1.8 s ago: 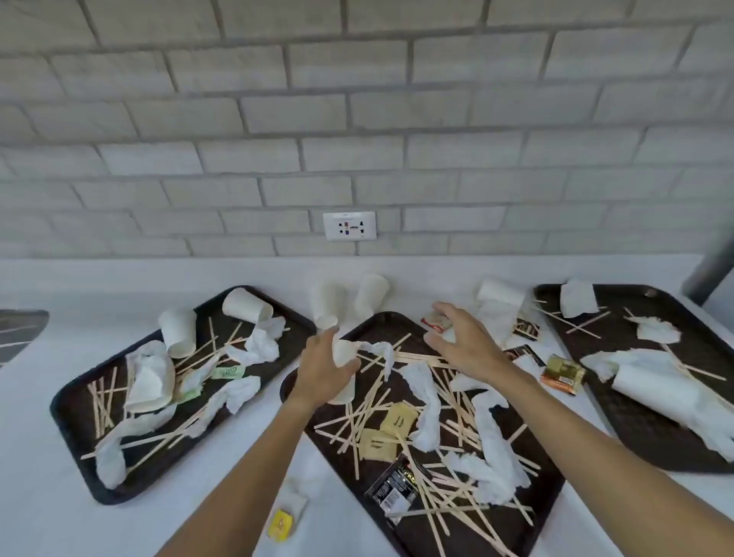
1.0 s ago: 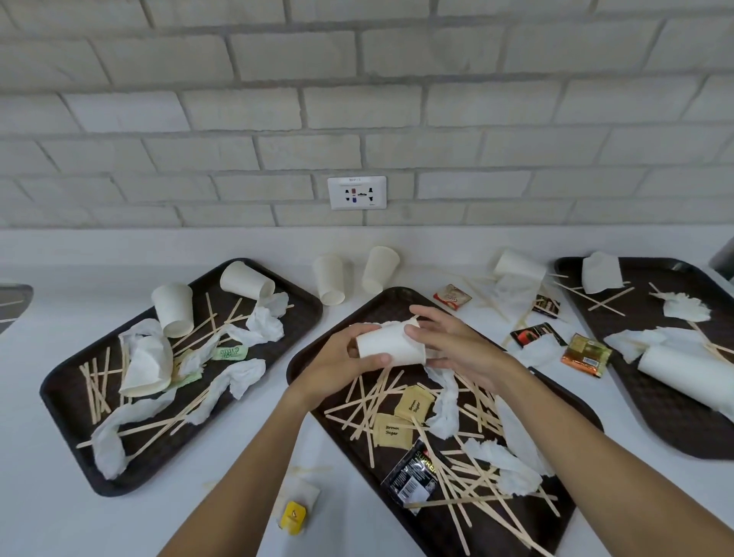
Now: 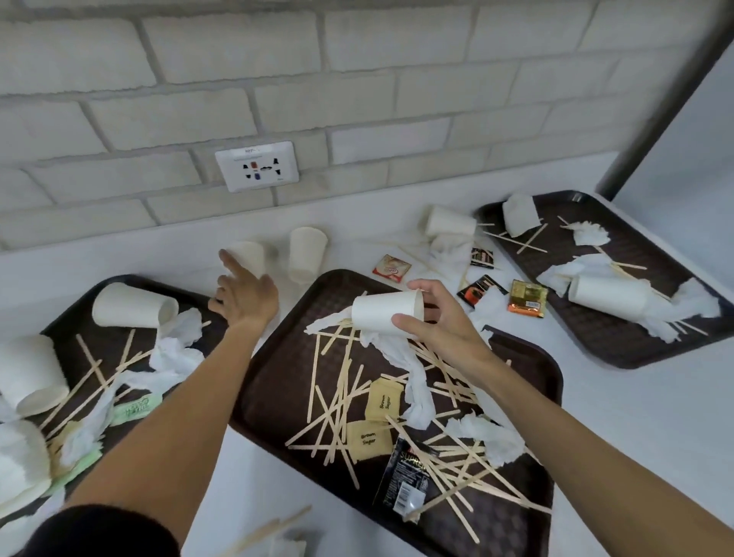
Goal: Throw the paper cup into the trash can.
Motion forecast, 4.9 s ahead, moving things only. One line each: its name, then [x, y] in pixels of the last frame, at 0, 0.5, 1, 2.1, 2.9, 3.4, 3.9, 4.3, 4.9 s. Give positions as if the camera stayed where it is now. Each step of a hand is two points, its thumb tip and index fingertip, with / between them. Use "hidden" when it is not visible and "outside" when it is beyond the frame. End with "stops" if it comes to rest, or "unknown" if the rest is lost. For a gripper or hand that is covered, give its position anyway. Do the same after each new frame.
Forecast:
white paper cup: [387, 312] [477, 275] [717, 378] outside outside stops
white paper cup: [248, 258] [403, 260] [659, 362] [581, 543] outside stops
tall white paper cup: [609, 295] [609, 295] [609, 295] [609, 295] [609, 295] [609, 295] [609, 295] [616, 299] [635, 273]
left hand: [262, 277]/[218, 253] [427, 287]/[391, 243] outside/[714, 361] outside/[641, 544] outside outside [666, 329]/[664, 290] [620, 319]/[620, 276] [643, 283]/[628, 247]
right hand: [396, 315]/[407, 283] [534, 305]/[557, 277] outside outside outside outside outside [708, 320]/[706, 287] [660, 308]/[674, 242]

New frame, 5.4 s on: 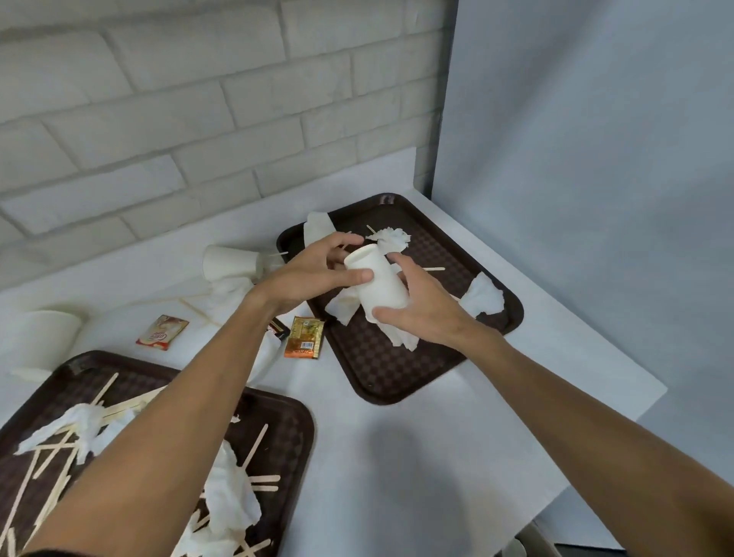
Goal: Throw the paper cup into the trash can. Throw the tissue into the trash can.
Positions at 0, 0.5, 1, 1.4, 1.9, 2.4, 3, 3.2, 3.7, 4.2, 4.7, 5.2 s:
tall white paper cup: [376, 283] [410, 257] [433, 272] [478, 291] [656, 463] outside outside stops
crushed white paper cup: [319, 229] [323, 225] [344, 229] [382, 263] [565, 442] outside outside stops
left hand: [372, 272]/[367, 242] [333, 225]/[305, 215] [364, 238]/[336, 205] [396, 261]/[379, 245] [606, 480]/[588, 431] outside outside/[507, 542] outside/[513, 554] outside outside/[587, 521] [450, 464]/[438, 414] [390, 333]/[377, 300]
right hand: [370, 309]/[386, 253] [391, 277]/[420, 232] [418, 284]/[451, 243] [469, 303]/[508, 260] [695, 525]/outside outside outside outside outside outside/[699, 536] [591, 471]/[585, 431] [480, 345]/[478, 320]

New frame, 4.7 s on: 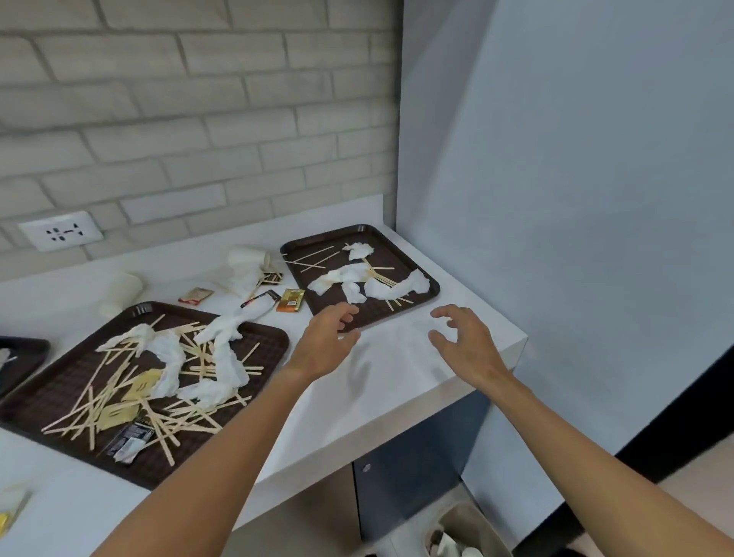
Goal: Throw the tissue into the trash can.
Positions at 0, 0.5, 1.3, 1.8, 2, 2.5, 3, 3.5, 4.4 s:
crumpled white tissue: [398, 286] [398, 286] [390, 265] [407, 283] [431, 312] [503, 460] outside outside outside
small white tissue piece: [353, 293] [353, 293] [346, 269] [353, 279] [380, 291] [469, 427] [467, 514] [463, 525] [457, 529]
left hand: [359, 330]/[356, 308] [344, 290]/[339, 272] [349, 269]/[345, 270] [344, 272]/[361, 272] [381, 292]/[390, 296] [464, 423]/[471, 425] [463, 513]/[471, 514] [450, 536]/[457, 519] [468, 435]/[474, 412]
right hand: [431, 329]/[431, 311] [399, 296]/[400, 284] [394, 269]/[401, 269] [404, 274]/[408, 280] [426, 294]/[436, 301] [513, 450]/[509, 449] outside/[504, 546] outside/[485, 552] [514, 451]/[511, 428]

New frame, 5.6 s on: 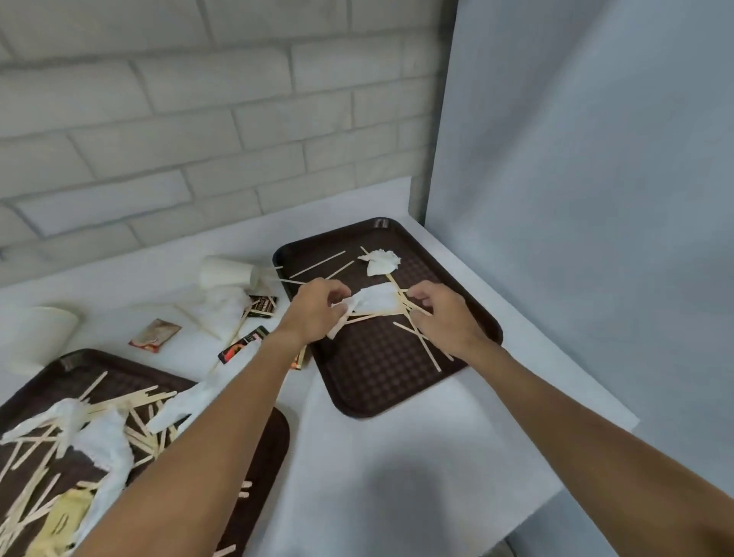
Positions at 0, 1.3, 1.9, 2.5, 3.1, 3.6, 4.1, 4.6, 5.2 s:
long white tissue: [367, 302] [359, 287] [474, 416] outside outside outside outside outside hidden
small crumpled white tissue: [381, 262] [412, 264] [557, 429] outside outside outside outside outside hidden
left hand: [346, 304]/[350, 291] [350, 273]/[346, 271] [488, 432]/[499, 406] outside outside outside outside outside/[442, 549] [236, 417]/[237, 386]
right hand: [413, 313]/[407, 293] [419, 262]/[417, 261] [575, 454]/[564, 418] outside outside outside outside outside [338, 404]/[327, 377]

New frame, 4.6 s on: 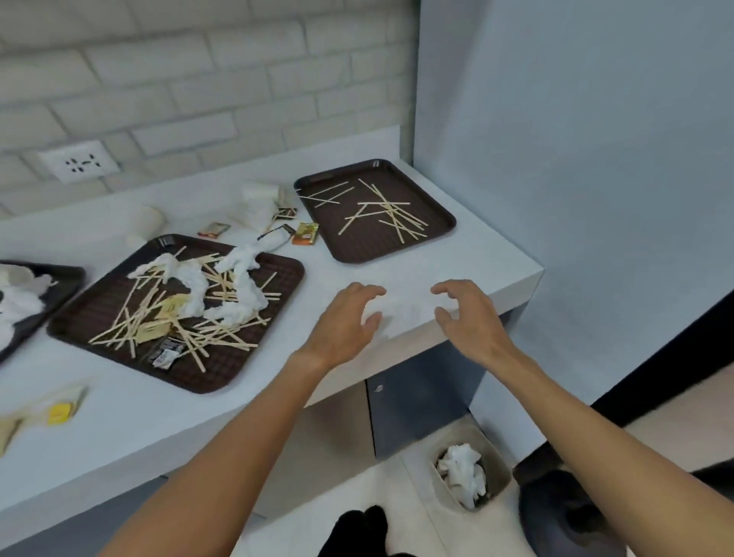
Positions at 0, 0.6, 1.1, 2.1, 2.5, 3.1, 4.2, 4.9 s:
wide white tissue: [257, 214] [257, 214] [257, 214] [254, 205] [262, 206] [313, 213] [532, 446] [476, 466]
twisted white tissue: [252, 249] [252, 249] [252, 249] [252, 249] [252, 249] [250, 210] [481, 425] [455, 457]
left hand: [380, 310]/[383, 288] [268, 242]/[269, 229] [242, 224]/[246, 213] [248, 212]/[249, 205] [236, 227]/[232, 220] [239, 215]/[243, 210] [470, 423]/[474, 422] [459, 455]/[460, 446]
right hand: [438, 308]/[431, 289] [330, 235]/[323, 223] [279, 229]/[274, 215] [249, 206]/[254, 184] [268, 210]/[271, 212] [307, 211]/[321, 212] [526, 452]/[529, 451] [477, 473]/[480, 462]

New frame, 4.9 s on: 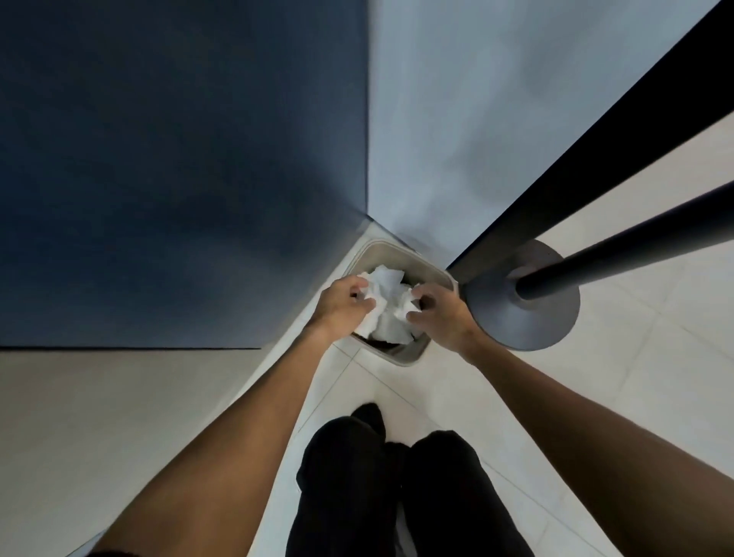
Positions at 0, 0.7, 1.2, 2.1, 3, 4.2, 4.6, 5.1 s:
wide white tissue: [406, 306] [400, 337] [400, 337] hidden hidden hidden hidden hidden
twisted white tissue: [369, 308] [371, 333] [371, 333] hidden hidden hidden hidden hidden
long twisted white tissue: hidden hidden hidden hidden hidden [687, 26] [429, 281] [398, 302]
narrow twisted white tissue: hidden hidden hidden hidden hidden hidden [361, 297] [375, 307]
left hand: [373, 302]/[372, 287] [238, 230]/[282, 176] unknown
right hand: [410, 316]/[410, 295] [513, 217]/[445, 144] unknown

